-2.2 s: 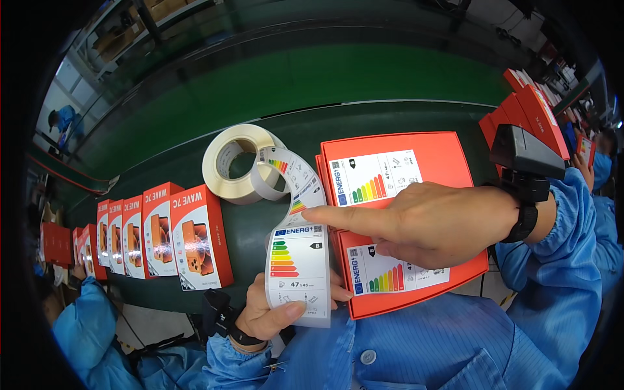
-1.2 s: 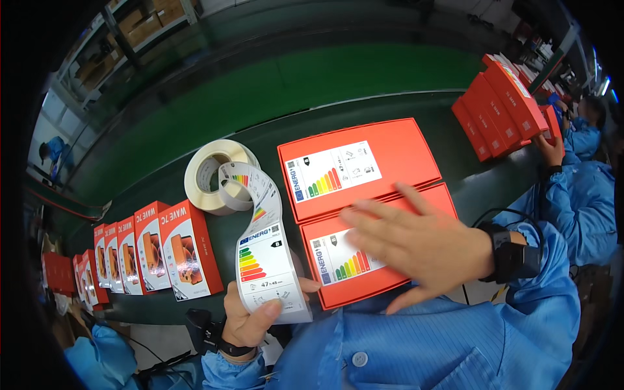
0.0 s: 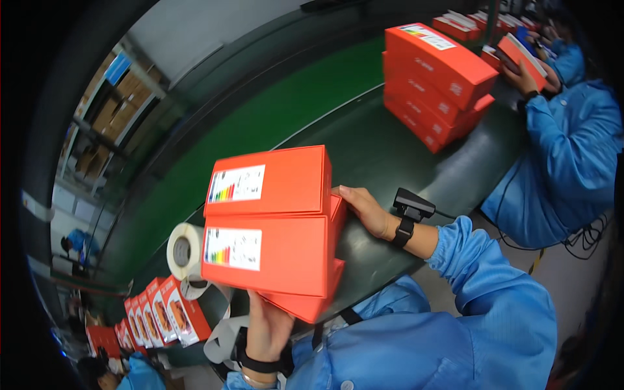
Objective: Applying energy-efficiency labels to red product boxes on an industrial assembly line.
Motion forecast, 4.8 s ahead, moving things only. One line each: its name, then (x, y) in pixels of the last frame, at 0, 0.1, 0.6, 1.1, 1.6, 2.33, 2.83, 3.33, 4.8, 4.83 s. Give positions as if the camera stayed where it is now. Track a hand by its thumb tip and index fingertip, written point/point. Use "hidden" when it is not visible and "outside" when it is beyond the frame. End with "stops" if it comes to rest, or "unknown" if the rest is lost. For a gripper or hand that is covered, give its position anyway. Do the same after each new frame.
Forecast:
strip of energy labels: (223, 317) (223, 317) (223, 317) (223, 317) (223, 317) (223, 317) (223, 317) (223, 317) (223, 317) (237, 302)
stack of labeled red boxes: (273, 229) (288, 202) (384, 115) (418, 98) (404, 102) stops
pair of red phone boxes: (175, 310) (175, 310) (175, 310) (175, 310) (175, 310) (176, 313) (175, 287) (308, 251) (240, 299) (240, 299)
left hand: (247, 287)/(271, 268) (251, 250)/(275, 235) (340, 133)/(345, 128) (392, 110)/(382, 119) (173, 306)/(131, 316) (176, 333)/(170, 341) (195, 335)/(150, 315) (294, 283)/(313, 294) (251, 319)/(231, 301) (244, 323)/(224, 308)
right hand: (341, 186)/(320, 198) (360, 185)/(340, 186) (443, 153)/(438, 142) (457, 157)/(451, 148) (257, 220)/(238, 179) (154, 292)/(159, 276) (212, 156)/(177, 178) (350, 180)/(335, 184) (329, 195)/(320, 187) (325, 194)/(316, 189)

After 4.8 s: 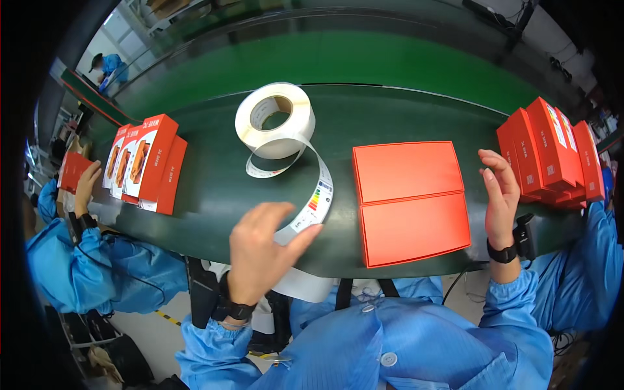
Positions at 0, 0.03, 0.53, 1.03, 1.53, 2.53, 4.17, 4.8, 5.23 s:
strip of energy labels: (312, 207) (310, 210) (206, 170) (142, 200) (303, 220) (272, 239) (316, 184) (324, 183) (325, 183)
left hand: (326, 239)/(309, 206) (307, 239)/(289, 209) (168, 249)/(187, 226) (68, 276)/(69, 257) (282, 258)/(267, 205) (279, 298)/(257, 268) (311, 209)/(327, 199) (325, 207)/(348, 198) (330, 205)/(347, 200)
right hand: (481, 173)/(477, 161) (485, 171)/(480, 161) (311, 170)/(283, 139) (301, 150)/(303, 149) (315, 135)/(301, 132) (273, 241)/(259, 241) (401, 151)/(374, 122) (383, 168)/(344, 138) (385, 168)/(345, 138)

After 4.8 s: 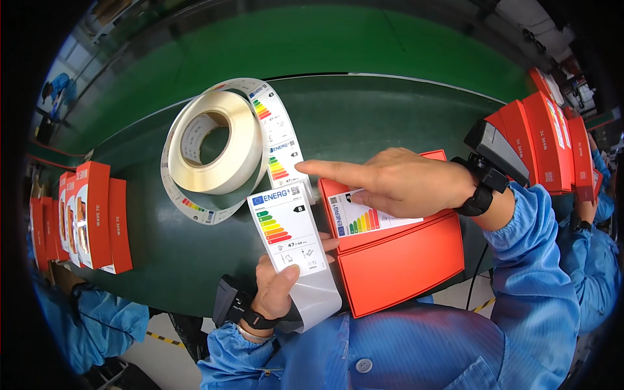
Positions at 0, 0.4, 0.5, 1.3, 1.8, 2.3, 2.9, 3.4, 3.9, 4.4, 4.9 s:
strip of energy labels: (289, 229) (291, 228) (292, 227) (306, 240) (295, 329) (291, 314) (254, 251) (255, 250) (255, 252) (251, 265) (185, 295)
left hand: (295, 266)/(320, 235) (300, 266)/(320, 236) (301, 267)/(319, 235) (309, 275)/(321, 256) (275, 302)/(308, 266) (251, 263)/(294, 240) (251, 233)/(274, 235) (251, 235)/(275, 237) (251, 236)/(274, 238) (256, 242)/(273, 237) (155, 273)/(135, 259)
right hand: (361, 195)/(307, 165) (364, 195)/(309, 163) (364, 195)/(308, 164) (373, 209)/(367, 153) (329, 312)/(306, 303) (379, 367)/(372, 363) (383, 263)/(328, 244) (386, 262)/(326, 240) (382, 265)/(324, 244) (369, 266)/(353, 227) (278, 194)/(213, 110)

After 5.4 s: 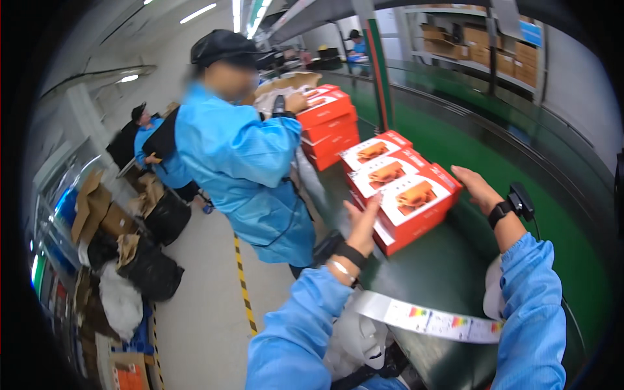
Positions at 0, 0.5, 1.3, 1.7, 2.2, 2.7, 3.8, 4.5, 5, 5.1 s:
pair of red phone boxes: (403, 188) (402, 187) (437, 209) (549, 273) (575, 332) (557, 351) (545, 367) (528, 383) stops
left hand: (375, 195)/(348, 204) (378, 197)/(372, 191) (396, 213)/(399, 200) (500, 258)/(509, 245) (538, 280)/(550, 285) (544, 293)/(540, 310) (571, 301)/(530, 341) (533, 325)/(502, 337) outside/(495, 382) outside/(498, 375)
right hand: (453, 165)/(453, 166) (430, 169)/(424, 180) (485, 179)/(475, 198) (592, 274)/(587, 262) unknown

